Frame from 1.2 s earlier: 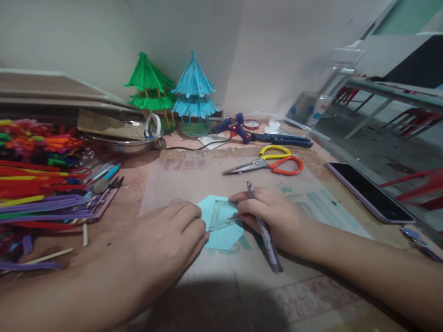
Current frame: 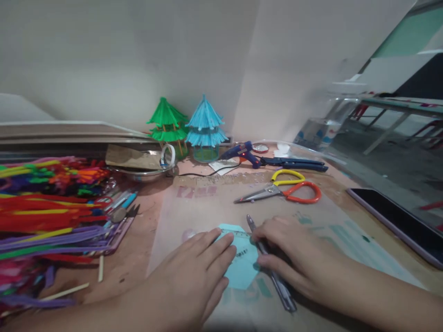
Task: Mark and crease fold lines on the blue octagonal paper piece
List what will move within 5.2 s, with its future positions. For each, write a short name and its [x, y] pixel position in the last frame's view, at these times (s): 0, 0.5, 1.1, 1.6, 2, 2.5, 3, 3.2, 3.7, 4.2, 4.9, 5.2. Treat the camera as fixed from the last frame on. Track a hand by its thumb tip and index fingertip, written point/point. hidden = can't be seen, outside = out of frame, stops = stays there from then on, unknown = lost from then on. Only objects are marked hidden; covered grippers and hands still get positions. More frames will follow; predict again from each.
purple pen: [271, 266] [278, 242] [278, 248] [280, 245] [280, 244] [280, 245] [330, 223] [314, 223] [264, 204] [266, 218] [267, 203] [268, 204]
left hand: [225, 278]/[237, 252] [228, 276]/[233, 256] [221, 274]/[235, 252] [220, 269]/[235, 247] [227, 263]/[233, 251] [233, 267]/[237, 251] [226, 263]/[238, 247] [225, 264]/[237, 248] [222, 281]/[230, 272] [232, 270]/[235, 253] [230, 270]/[236, 248] [226, 267]/[233, 249]
right hand: [257, 250]/[252, 248] [287, 227]/[268, 229] [246, 262]/[250, 242] [251, 241]/[254, 239] [251, 240]/[254, 238] [252, 240]/[254, 238] [282, 218]/[269, 221] [254, 216]/[246, 222] [222, 212]/[238, 215] [223, 218]/[237, 221] [232, 212]/[248, 214] [230, 215]/[248, 216]

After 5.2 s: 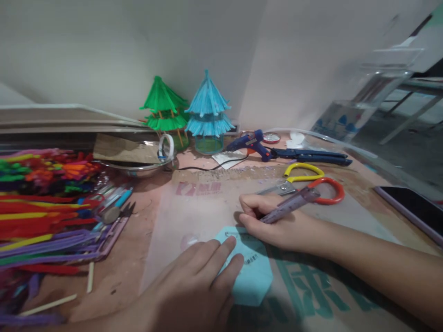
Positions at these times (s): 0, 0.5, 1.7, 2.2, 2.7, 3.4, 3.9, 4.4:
light blue octagonal paper: [242, 264] [242, 264] [237, 267] [239, 268] [244, 268] [247, 286] [249, 293] hidden
purple pen: [284, 209] [349, 223] [301, 304] [311, 318] [299, 282] [299, 279] [304, 310] [311, 312]
clear plastic triangle ruler: [240, 249] [239, 255] [238, 262] [239, 267] [248, 260] [246, 271] [238, 278] [239, 275]
left hand: [231, 282]/[239, 258] [238, 299]/[239, 263] [231, 301]/[237, 244] [231, 295]/[237, 244] [232, 302]/[238, 247] outside/[244, 254] [237, 313]/[235, 280] unknown
right hand: [236, 220]/[258, 222] [281, 220]/[263, 218] [262, 276]/[257, 275] [267, 291]/[261, 278] [261, 273]/[262, 257] [262, 263]/[260, 253] [265, 286]/[261, 281] [274, 281]/[264, 282]

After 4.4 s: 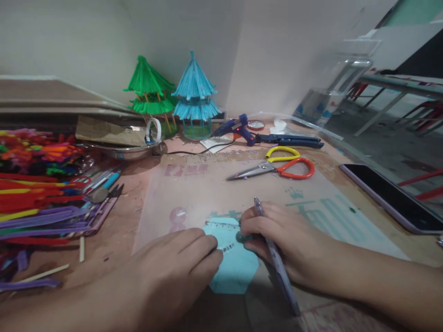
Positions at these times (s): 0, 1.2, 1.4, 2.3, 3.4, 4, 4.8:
purple pen: [276, 257] [272, 246] [276, 256] [278, 241] [274, 243] stops
clear plastic triangle ruler: [221, 238] [219, 226] [219, 223] [220, 229] [223, 232] stops
right hand: [250, 239]/[241, 241] [250, 224]/[238, 228] [250, 232]/[240, 242] [252, 225]/[252, 234] [244, 236]/[242, 229] stops

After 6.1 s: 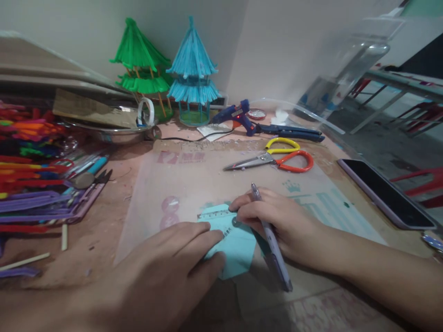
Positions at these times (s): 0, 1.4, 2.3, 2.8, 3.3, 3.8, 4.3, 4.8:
purple pen: [271, 238] [282, 278] [265, 229] stops
right hand: [246, 220]/[238, 227] [245, 277]/[251, 280] [244, 214]/[248, 220] [250, 213]/[250, 222] [248, 213]/[247, 223] stops

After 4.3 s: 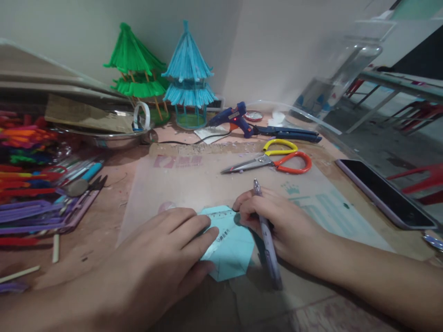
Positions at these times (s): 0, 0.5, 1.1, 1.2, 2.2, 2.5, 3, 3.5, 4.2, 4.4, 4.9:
purple pen: [267, 235] [268, 236] [267, 236] [267, 236] [272, 204] [273, 192] [257, 190] [264, 197] [278, 196] [280, 196] [319, 159]
left hand: [201, 246]/[214, 243] [206, 248]/[214, 244] [201, 251]/[205, 248] [198, 251]/[204, 249] [203, 254]/[212, 244] [206, 258]/[211, 253] [205, 259]/[213, 250] [203, 261]/[211, 255] [198, 263]/[209, 260] [196, 265]/[206, 264] [202, 262]/[209, 254]

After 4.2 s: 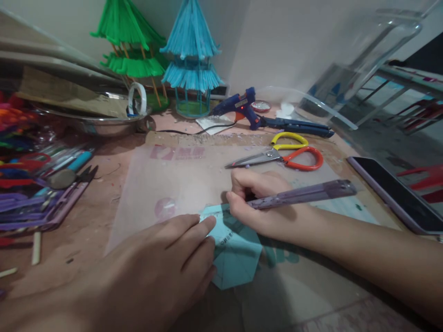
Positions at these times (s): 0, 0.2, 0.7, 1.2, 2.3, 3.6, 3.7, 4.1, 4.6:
light blue octagonal paper: [228, 244] [228, 244] [228, 244] [225, 246] [223, 249] [223, 267] [223, 267] [223, 267] [219, 234]
purple pen: [294, 196] [296, 196] [370, 153] [273, 242] [259, 233] [257, 235] [259, 248] [343, 206] [298, 196]
clear plastic triangle ruler: [221, 227] [221, 227] [221, 226] [216, 231] [208, 223] [197, 220] [199, 228] [260, 158] [243, 174]
left hand: [199, 265]/[209, 260] [196, 268]/[207, 265] [202, 265]/[209, 254] [206, 263]/[217, 217] [195, 240]/[201, 204] [188, 244]/[189, 210] [195, 243]/[190, 222] [209, 237]/[213, 209] [210, 285]/[214, 229]
right hand: [229, 198]/[245, 202] [230, 200]/[247, 204] [251, 152]/[282, 173] [247, 236]/[248, 229] [230, 223]/[230, 222] [226, 228]/[227, 224] [228, 227]/[228, 228] [282, 174]/[297, 178] [256, 179]/[267, 179]

